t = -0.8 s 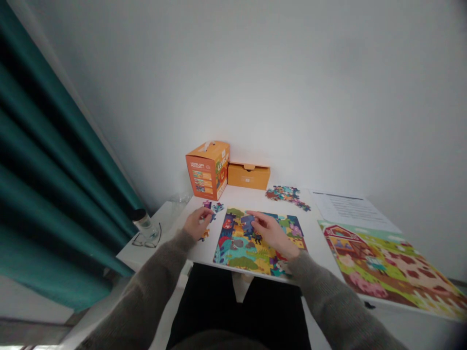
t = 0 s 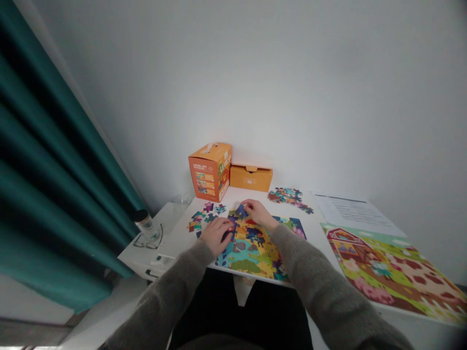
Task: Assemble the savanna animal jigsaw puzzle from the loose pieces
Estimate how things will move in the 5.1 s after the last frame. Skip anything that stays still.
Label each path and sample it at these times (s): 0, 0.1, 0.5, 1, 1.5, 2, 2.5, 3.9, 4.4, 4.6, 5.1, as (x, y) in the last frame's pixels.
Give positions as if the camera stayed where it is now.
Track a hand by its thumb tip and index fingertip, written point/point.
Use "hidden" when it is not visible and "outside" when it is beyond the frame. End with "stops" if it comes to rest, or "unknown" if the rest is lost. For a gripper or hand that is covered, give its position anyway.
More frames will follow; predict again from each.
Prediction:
left hand: (230, 233)/(234, 226) (233, 237)/(236, 228) (234, 239)/(237, 230) (233, 238)/(236, 231) (232, 238)/(236, 230) (232, 237)/(236, 230) (232, 238)/(236, 231) (233, 223)/(236, 218) (233, 223)/(239, 215) (233, 223)/(239, 216) (228, 217)/(231, 216)
right hand: (245, 208)/(240, 206) (240, 207)/(236, 206) (234, 211)/(230, 210) (235, 211)/(230, 209) (234, 213)/(230, 211) (235, 212)/(232, 207) (255, 214)/(251, 214) (249, 227)/(247, 215) (246, 218)/(241, 209) (245, 218)/(241, 209) (274, 217)/(270, 210)

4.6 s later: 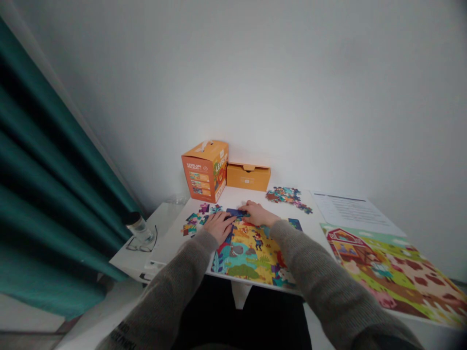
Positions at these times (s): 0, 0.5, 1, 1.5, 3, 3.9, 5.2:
blue and green edge puzzle piece: hidden hidden (263, 219) (263, 219) (263, 217) (252, 216) (254, 216)
left hand: (230, 226)/(236, 218) (224, 220)/(227, 218) (224, 219)/(226, 221) (224, 220)/(227, 222) (230, 228)/(235, 221) stops
right hand: (243, 220)/(238, 210) (273, 219)/(268, 212) (295, 230)/(292, 224) (298, 230)/(294, 227) (268, 225)/(262, 217) (256, 223)/(247, 213) (259, 224)/(250, 214)

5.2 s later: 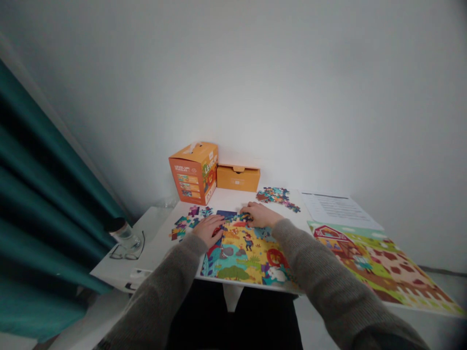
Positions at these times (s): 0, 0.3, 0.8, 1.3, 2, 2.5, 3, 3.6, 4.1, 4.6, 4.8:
right hand: (249, 224)/(241, 214) (252, 221)/(246, 213) (260, 226)/(257, 218) (259, 225)/(256, 218) (256, 222)/(252, 215) (255, 223)/(251, 218) (256, 222)/(252, 217) (265, 215)/(259, 212) (282, 219)/(278, 216) stops

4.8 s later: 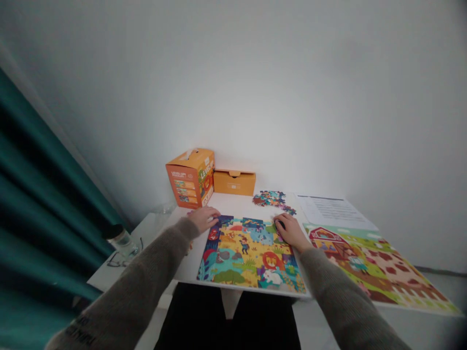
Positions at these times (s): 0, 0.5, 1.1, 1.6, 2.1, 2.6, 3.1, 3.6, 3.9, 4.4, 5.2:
blue leaf-patterned puzzle piece: (204, 216) (204, 216) (206, 215) (213, 212) (241, 234) (248, 243) (245, 249) (245, 249) (243, 253) (218, 269) (209, 276)
left hand: (216, 220)/(219, 217) (201, 222)/(201, 216) (204, 219)/(204, 215) (212, 212)/(208, 211) (242, 236)/(233, 238) (245, 247)/(241, 238) (236, 238)/(237, 235) (241, 259)/(243, 235) (220, 246)/(225, 240) (208, 263)/(211, 264) (209, 275)/(209, 273)
right hand: (277, 222)/(274, 221) (277, 221)/(275, 220) (277, 221)/(275, 220) (277, 222)/(275, 220) (259, 228)/(253, 224) (253, 238)/(258, 241) (252, 248)/(251, 245) (254, 248)/(253, 250) (253, 252)/(252, 254) (230, 270)/(230, 268) (222, 285)/(216, 277)

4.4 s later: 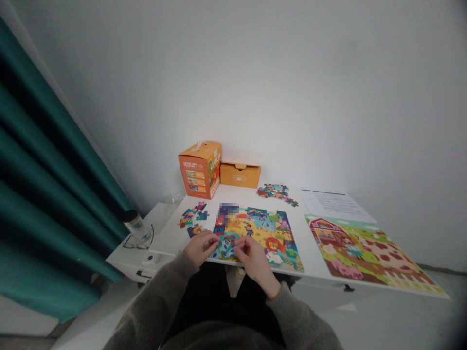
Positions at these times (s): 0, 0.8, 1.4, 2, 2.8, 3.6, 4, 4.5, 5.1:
blue leaf-patterned puzzle piece: (227, 245) (219, 250) (218, 251) (217, 251) (213, 251) (213, 251) (213, 251) hidden hidden
teal and blue puzzle piece: (202, 216) (202, 216) (202, 216) (202, 216) (202, 216) (207, 207) (218, 215) (241, 227) (238, 235)
left hand: (217, 242)/(219, 244) (217, 252)/(217, 251) (211, 256)/(215, 254) (209, 256)/(212, 254) (198, 220)/(202, 216) (203, 218)/(208, 215) (213, 215)/(218, 217) (233, 233)/(234, 222) (239, 238)/(235, 234)
right hand: (237, 248)/(236, 247) (230, 260)/(225, 253) (228, 261)/(222, 256) (226, 261)/(222, 256) (226, 258)/(222, 251) (240, 241)/(233, 233) (238, 236)/(234, 228) (247, 225)/(244, 220) (245, 232)/(238, 222)

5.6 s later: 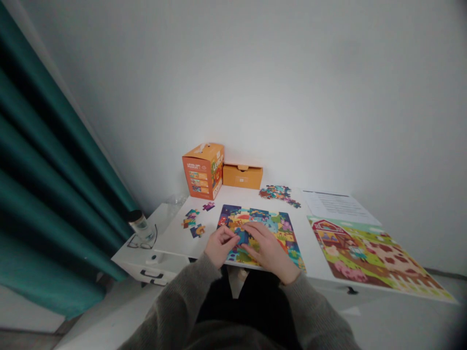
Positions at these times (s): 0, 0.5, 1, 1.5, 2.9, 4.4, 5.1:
teal and blue puzzle piece: (242, 237) (243, 251) (242, 253) (242, 253) (252, 232) (248, 210) (246, 212)
left hand: (242, 238)/(233, 240) (230, 234)/(231, 240) (233, 251)/(235, 254) (232, 257)/(235, 255) (232, 255)/(233, 256) (246, 213)/(242, 209) (243, 215)/(238, 216)
right hand: (245, 245)/(239, 227) (246, 261)/(243, 243) (247, 263)/(244, 248) (245, 263)/(243, 248) (254, 228)/(254, 220) (249, 219)/(245, 204) (252, 214)/(248, 208)

